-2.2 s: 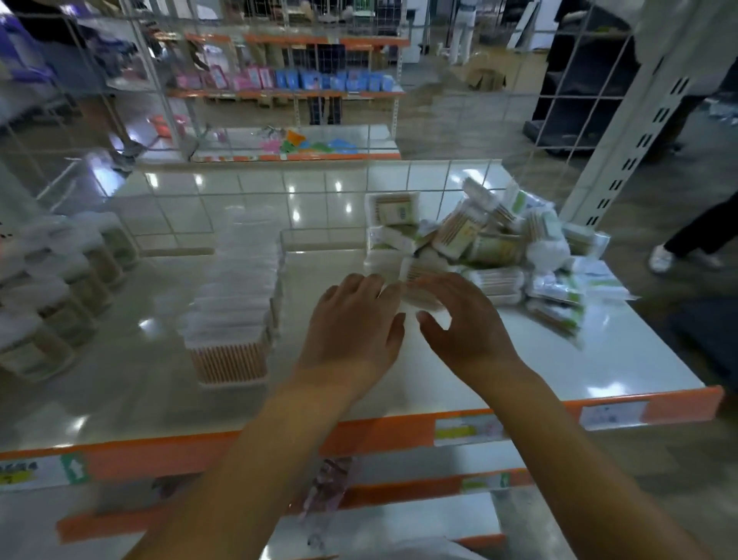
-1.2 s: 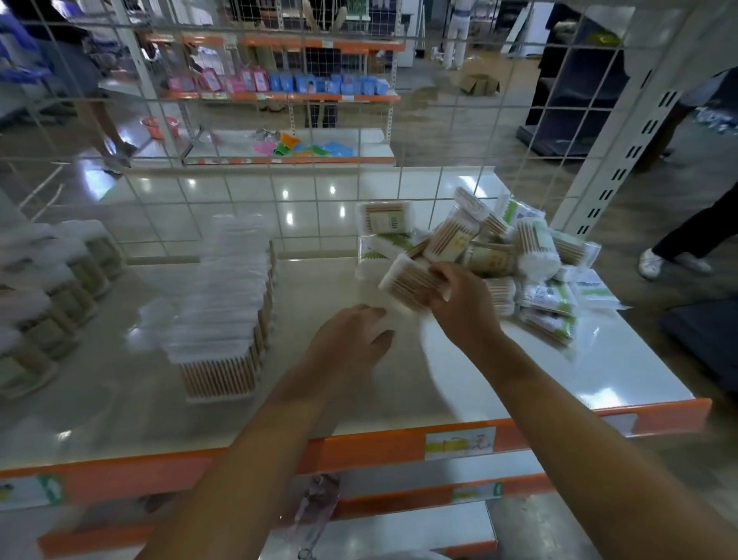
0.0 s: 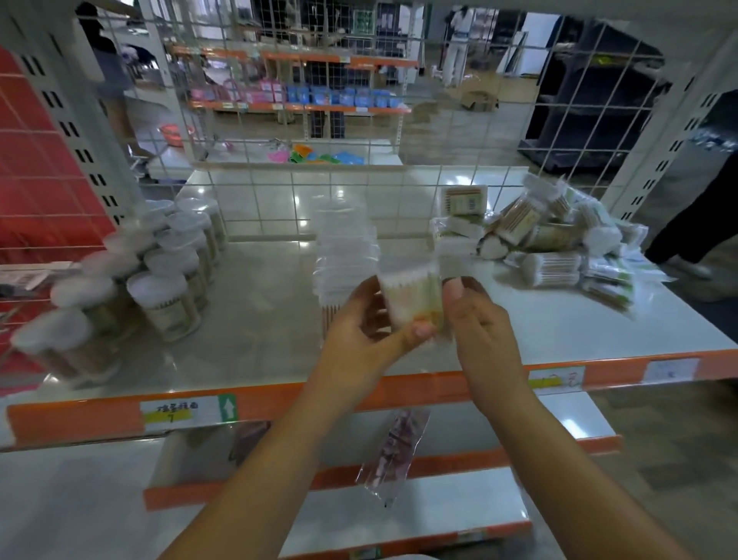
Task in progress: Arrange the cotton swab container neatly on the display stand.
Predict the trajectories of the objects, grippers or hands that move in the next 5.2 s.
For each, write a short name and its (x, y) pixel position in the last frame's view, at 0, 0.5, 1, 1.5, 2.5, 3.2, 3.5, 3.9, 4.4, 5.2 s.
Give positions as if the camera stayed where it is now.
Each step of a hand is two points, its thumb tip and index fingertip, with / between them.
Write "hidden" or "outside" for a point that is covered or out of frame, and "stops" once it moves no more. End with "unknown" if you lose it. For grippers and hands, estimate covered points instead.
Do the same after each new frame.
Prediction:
heart-shaped cotton swab container: (412, 297) (419, 288) (387, 304) (350, 300) (253, 349) (133, 349) (142, 349) (141, 349) (141, 351) (160, 355)
left hand: (443, 332)/(414, 281) (438, 307)/(399, 255) (388, 282)/(333, 232) (311, 279)/(317, 252) (240, 352)/(277, 273) (129, 338)/(161, 290) (116, 349)/(131, 334) (107, 341)/(123, 334) (119, 351)/(132, 306) (139, 354)/(175, 306)
right hand: (442, 281)/(413, 299) (440, 282)/(452, 250) (378, 343)/(394, 295) (351, 341)/(376, 293) (289, 334)/(258, 357) (238, 381)/(244, 365) (238, 384)/(239, 368) (234, 389)/(242, 382) (238, 386)/(237, 365) (293, 363)/(293, 347)

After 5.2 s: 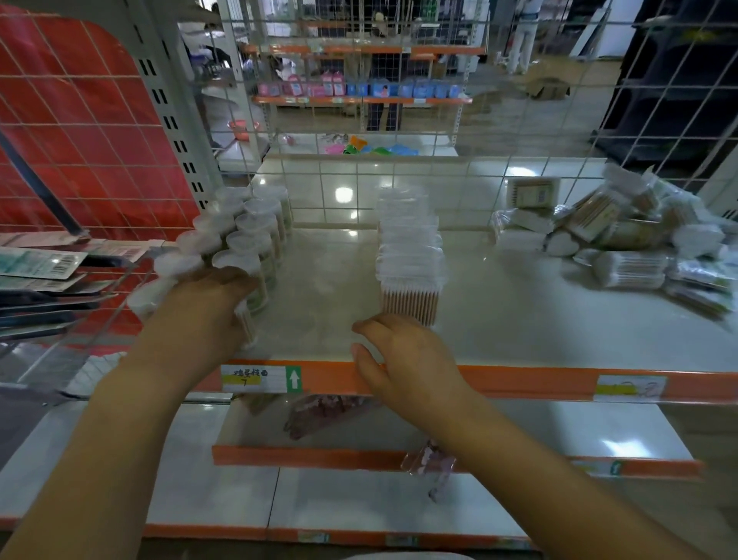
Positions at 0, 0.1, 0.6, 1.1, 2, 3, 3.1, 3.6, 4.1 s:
heart-shaped cotton swab container: (242, 323) (240, 321) (226, 312) stops
heart-shaped cotton swab container: (630, 270) (630, 270) (630, 270) (630, 270) (626, 275) outside outside outside outside
left hand: (222, 322)/(253, 282) (254, 315)/(283, 282) (472, 325)/(472, 304) (639, 310)/(620, 297) (632, 275)/(614, 247) outside/(727, 259) outside/(734, 260) outside outside
right hand: (357, 342)/(356, 328) (370, 338)/(366, 324) (495, 313)/(485, 301) (650, 295)/(629, 291) (672, 323)/(658, 307) outside/(734, 240) outside/(737, 235) outside outside

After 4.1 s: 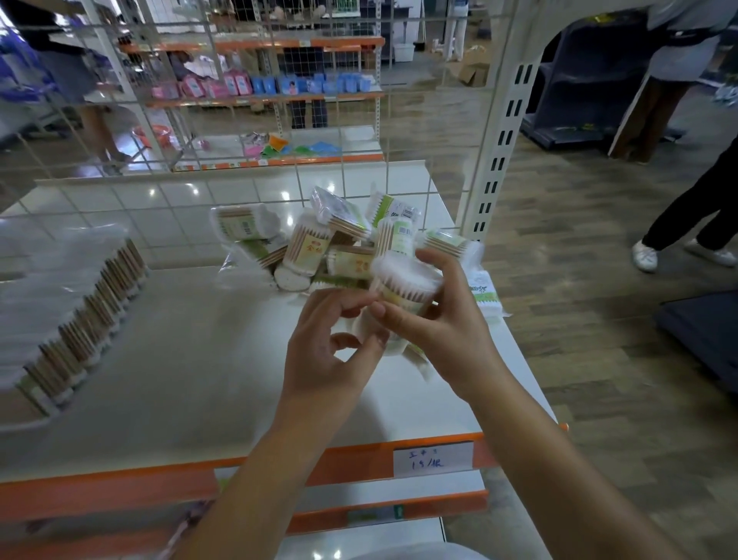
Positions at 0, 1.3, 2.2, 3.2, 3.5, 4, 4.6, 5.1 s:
heart-shaped cotton swab container: (399, 298) outside (6, 262) (23, 256) (27, 256) (30, 257) outside outside
left hand: (388, 329)/(387, 297) outside outside outside outside outside outside outside
right hand: (368, 312)/(406, 253) outside outside outside/(9, 255) outside/(9, 255) outside/(16, 254) outside outside

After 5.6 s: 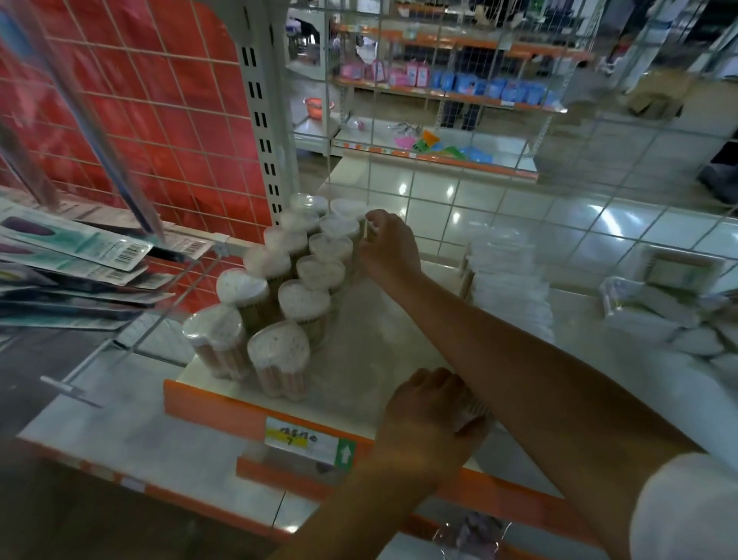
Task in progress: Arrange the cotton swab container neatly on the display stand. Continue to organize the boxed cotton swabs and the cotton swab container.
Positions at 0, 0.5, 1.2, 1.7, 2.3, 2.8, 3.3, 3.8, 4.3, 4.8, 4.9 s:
flat clear pack of cotton swabs: hidden (500, 397) (495, 395) (491, 399) (473, 398) stops
left hand: (491, 412)/(475, 396) (490, 393)/(475, 397) (474, 391)/(468, 395) (469, 354)/(460, 337) (700, 389)/(682, 348) outside outside outside outside outside outside
right hand: (364, 241)/(365, 224) (402, 240)/(405, 210) (503, 384)/(499, 369) (519, 382)/(500, 364) (665, 396)/(644, 365) outside outside outside outside outside outside

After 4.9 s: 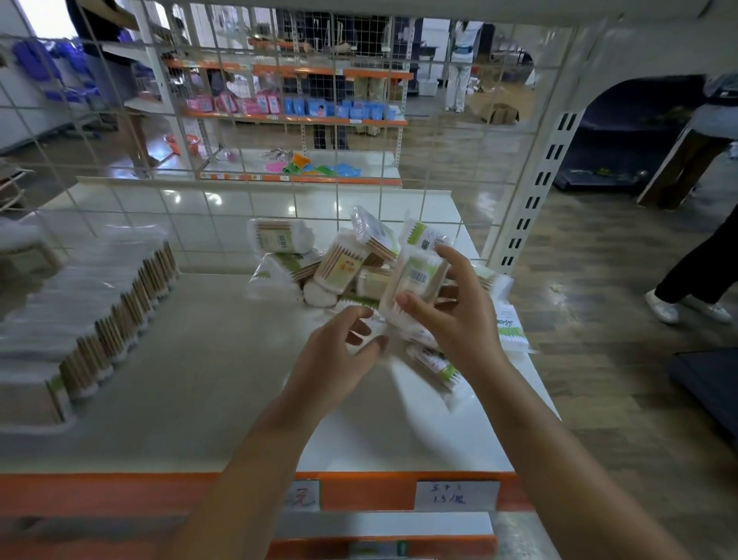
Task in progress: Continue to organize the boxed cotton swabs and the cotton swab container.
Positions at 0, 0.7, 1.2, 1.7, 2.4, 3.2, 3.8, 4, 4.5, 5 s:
heart-shaped cotton swab container: (413, 285) (384, 307) (374, 341) (377, 364) (371, 343) (189, 364) outside outside outside outside
left hand: (388, 338)/(380, 311) (384, 348)/(360, 292) (368, 364)/(348, 301) (404, 368)/(384, 305) (330, 351)/(329, 300) (104, 386)/(134, 337) outside outside outside outside
right hand: (390, 295)/(427, 244) (388, 329)/(433, 264) (366, 369)/(388, 296) (368, 394)/(399, 296) (355, 374)/(382, 299) (161, 401)/(184, 304) outside outside outside outside/(9, 274)

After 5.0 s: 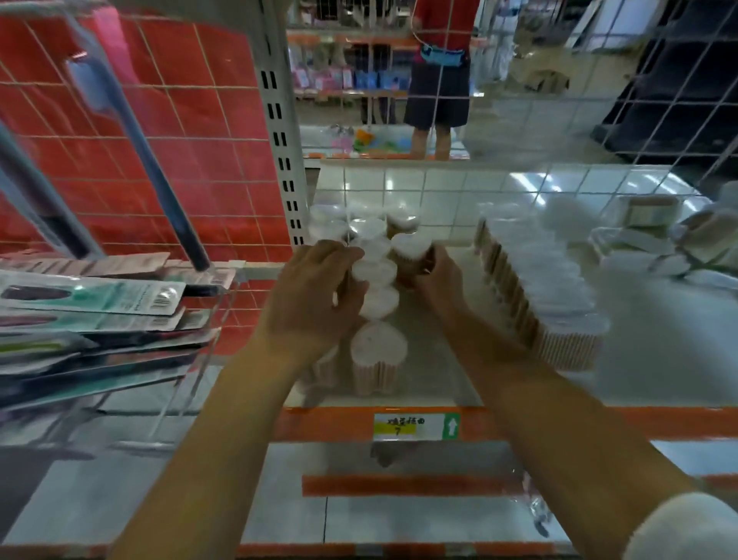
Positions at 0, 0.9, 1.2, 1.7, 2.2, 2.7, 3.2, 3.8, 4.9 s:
heart-shaped cotton swab container: (411, 256) (404, 241) (404, 241) (404, 241) (404, 241) hidden hidden hidden hidden
left hand: (361, 286)/(356, 258) (349, 284)/(345, 240) (407, 285)/(396, 236) (678, 362)/(641, 294) outside outside outside outside outside
right hand: (395, 278)/(418, 249) (394, 260)/(411, 218) (437, 273)/(447, 222) (697, 349)/(688, 281) outside outside outside outside outside

